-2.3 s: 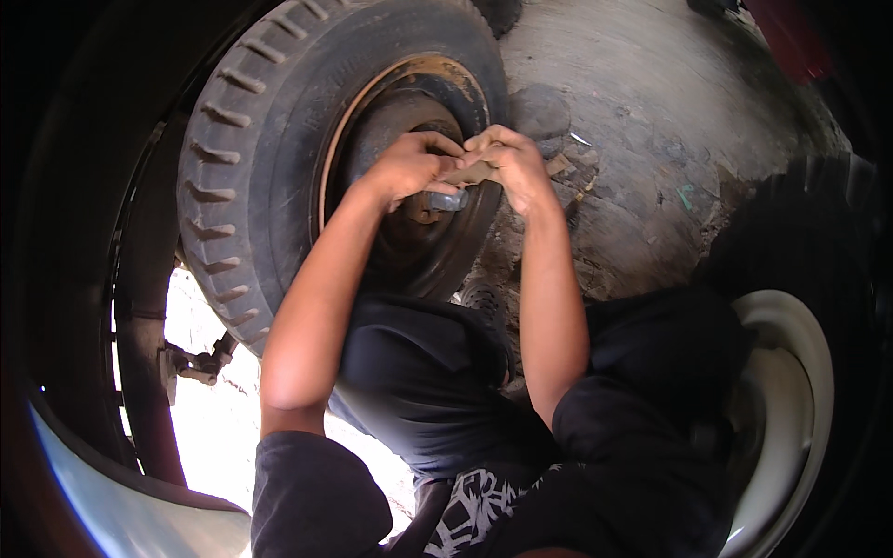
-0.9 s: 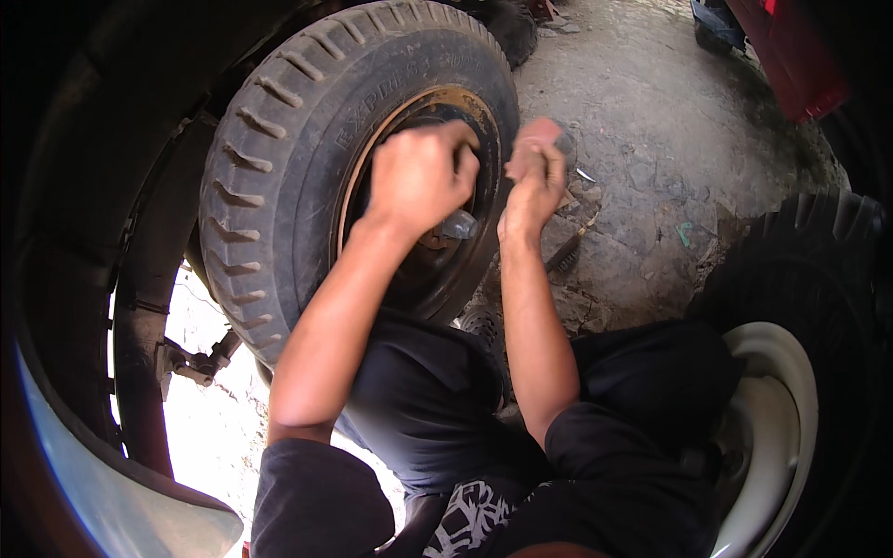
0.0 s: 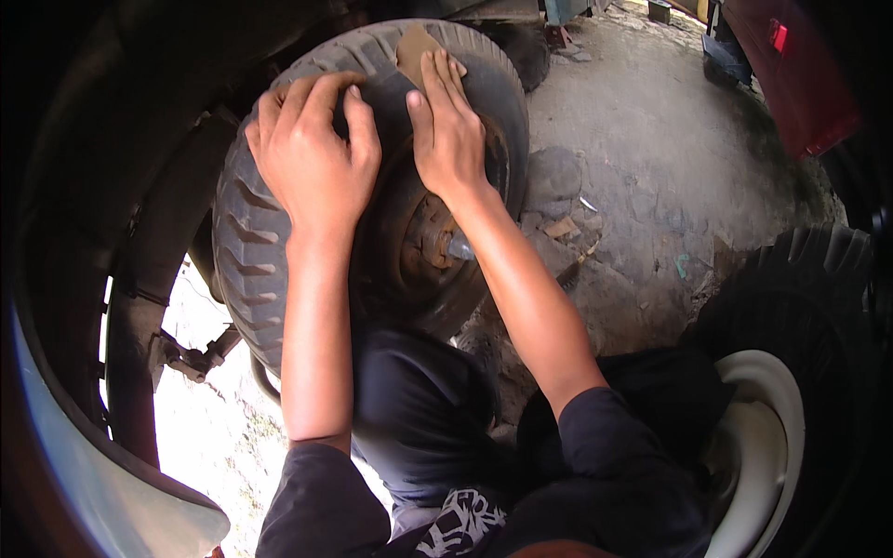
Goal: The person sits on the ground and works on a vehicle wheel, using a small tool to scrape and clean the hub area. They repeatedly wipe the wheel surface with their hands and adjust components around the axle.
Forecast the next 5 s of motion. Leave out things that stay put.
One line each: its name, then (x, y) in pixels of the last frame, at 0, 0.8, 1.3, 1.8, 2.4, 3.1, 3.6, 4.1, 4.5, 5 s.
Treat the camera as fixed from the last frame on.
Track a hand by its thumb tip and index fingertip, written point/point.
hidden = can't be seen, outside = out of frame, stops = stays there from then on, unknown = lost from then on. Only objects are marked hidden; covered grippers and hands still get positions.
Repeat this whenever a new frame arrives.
reddish-brown sandpaper piece: (417, 56) (454, 124) (431, 133) (424, 139) (428, 146) (432, 154) (446, 155) (427, 146) (436, 137) (424, 140)
left hand: (351, 93)/(352, 83) (362, 114)/(359, 104) (369, 124)/(365, 115) (375, 123)/(370, 115) (377, 122)/(370, 116) (383, 126)/(376, 118) (384, 112)/(373, 107) (387, 110)/(374, 106) stops
right hand: (410, 96)/(433, 55) (450, 126)/(457, 125) (417, 141)/(423, 128) (430, 148)/(424, 132) (439, 157)/(424, 131) (424, 157)/(430, 143) (421, 148)/(426, 139) (418, 159)/(408, 144) (421, 152)/(411, 138) (417, 158)/(403, 147)

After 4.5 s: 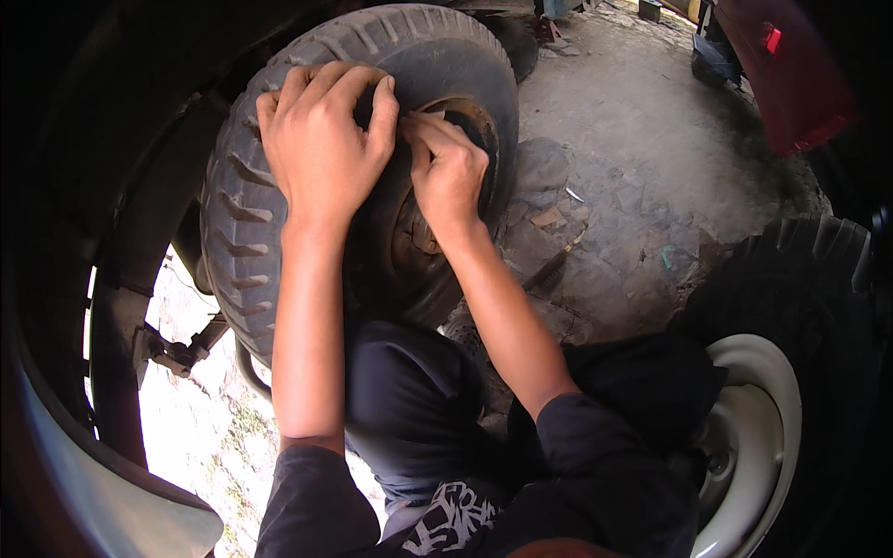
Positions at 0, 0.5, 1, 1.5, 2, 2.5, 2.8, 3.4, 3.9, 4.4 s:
reddish-brown sandpaper piece: (431, 120) (419, 123) (419, 123) (437, 112) (442, 106) (442, 106) (444, 101) (476, 126) (494, 142) (503, 158)
right hand: (415, 135)/(406, 120) (411, 141)/(398, 129) (415, 136)/(403, 125) (420, 132)/(409, 117) (428, 126)/(415, 113) (428, 123)/(417, 110) (435, 121)/(422, 105) (452, 118)/(448, 106) (491, 142)/(493, 135) (515, 162)/(506, 148)

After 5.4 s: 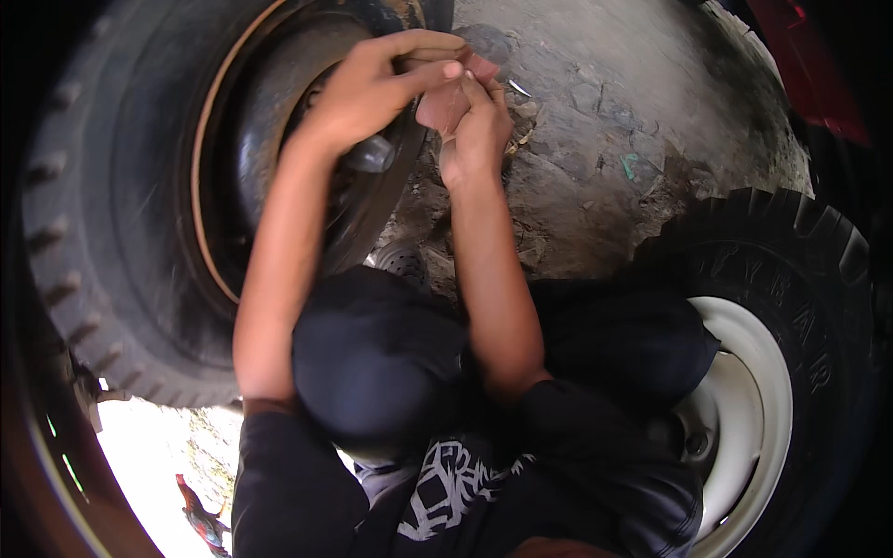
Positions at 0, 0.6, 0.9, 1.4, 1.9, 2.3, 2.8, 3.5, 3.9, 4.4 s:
reddish-brown sandpaper piece: (452, 95) (455, 72) (427, 82) (365, 60) (321, 59) (282, 62) (282, 53) (264, 71) (267, 81) (276, 72)
left hand: (458, 70)/(458, 50) (417, 51)/(414, 31) (405, 52)/(412, 29) (343, 36)/(355, 7) (321, 27)/outside (225, 21)/outside unknown
right hand: (470, 71)/(472, 64) (467, 67)/(461, 53) (445, 69)/(440, 51) (365, 87)/(371, 55) (309, 46)/(326, 3) (234, 109)/(263, 49) (248, 93)/(320, 33) (237, 125)/(285, 45) (245, 134)/(297, 55) (249, 118)/(285, 46)

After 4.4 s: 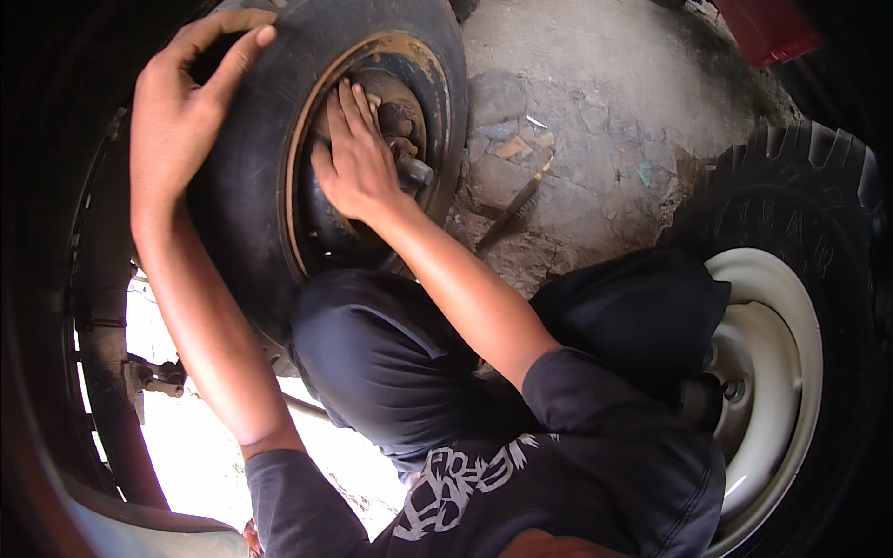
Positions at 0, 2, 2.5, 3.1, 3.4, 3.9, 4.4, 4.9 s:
reddish-brown sandpaper piece: (335, 114) (363, 108) (355, 99) (352, 101) (357, 101) (343, 106) (344, 104) (337, 115)
left hand: (258, 38)/(257, 22) (228, 26)/(246, 18) (249, 15)/(249, 25) (243, 11)/(252, 31) (233, 9)/(246, 20) (187, 62)/(213, 52) (213, 72)/(230, 53) (246, 82)/(245, 63)
right hand: (317, 148)/(339, 96) (321, 130)/(330, 97) (336, 105)/(359, 82) (339, 111)/(349, 92) (339, 144)/(345, 92) (321, 147)/(348, 90) (323, 130)/(344, 90) (322, 152)/(355, 96)

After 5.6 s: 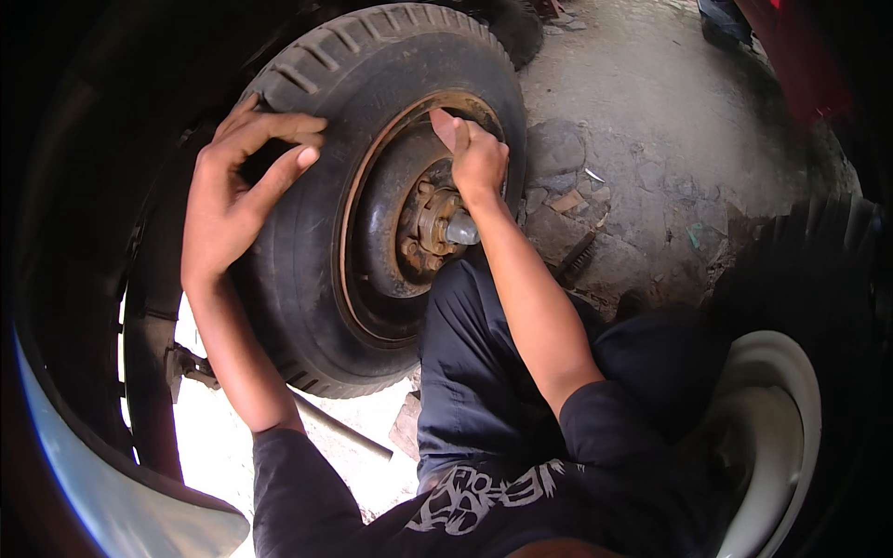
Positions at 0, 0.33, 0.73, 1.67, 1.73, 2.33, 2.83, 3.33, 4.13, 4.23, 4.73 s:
reddish-brown sandpaper piece: (446, 128) (483, 127) (508, 147) (530, 264) (527, 259) (466, 116) (475, 119) (484, 118) (490, 153) (494, 159) (506, 169)
left hand: (314, 156)/(316, 130) (411, 287)/(405, 269) (477, 279)/(480, 266) (533, 243)/(539, 238) (529, 235)/(531, 231) (534, 263)/(543, 265) (560, 274)/(562, 277) (557, 290)/(557, 278) (558, 281)/(555, 273) (561, 282)/(558, 275) (565, 287)/(560, 277)
right hand: (460, 123)/(461, 135) (508, 114)/(499, 117) (531, 135)/(522, 135) (536, 243)/(536, 226) (538, 243)/(536, 225) (459, 127)/(467, 105) (446, 144)/(486, 113) (457, 132)/(481, 122) (482, 144)/(485, 143) (490, 147)/(495, 146) (494, 174)/(495, 175)

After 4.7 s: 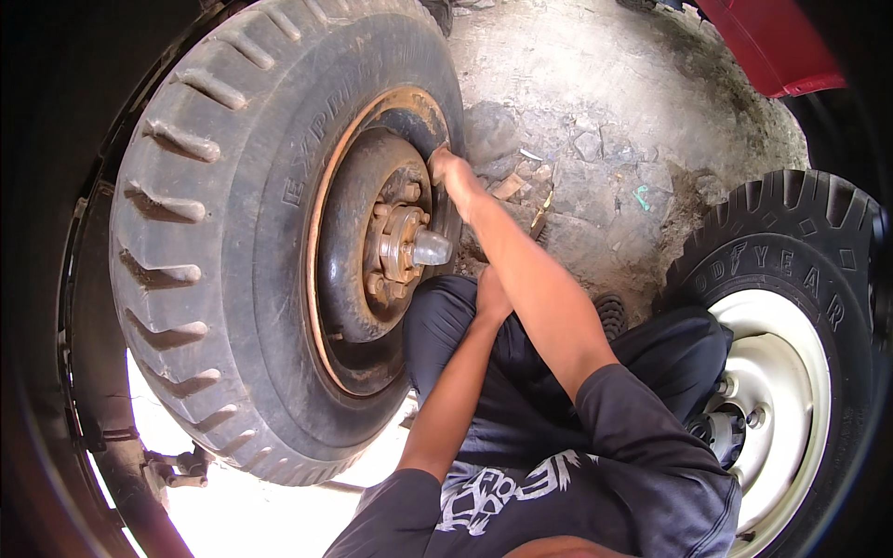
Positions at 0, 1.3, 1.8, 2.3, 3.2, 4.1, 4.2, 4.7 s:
reddish-brown sandpaper piece: (438, 162) (499, 183) (513, 261) (510, 258) (492, 271) (499, 272) (502, 271) (504, 263)
left hand: (526, 272)/(517, 262) (494, 258)/(502, 257) (511, 264)/(510, 249) (501, 260)/(498, 251) (488, 267)/(488, 262) (481, 267)/(492, 257) (484, 267)/(492, 256) (491, 271)/(489, 255)
right hand: (427, 169)/(427, 170) (502, 193)/(506, 189) (513, 250)/(518, 248) (525, 250)/(527, 236) (500, 260)/(498, 251) (511, 264)/(504, 256) (512, 263)/(504, 254) (504, 257)/(505, 244)

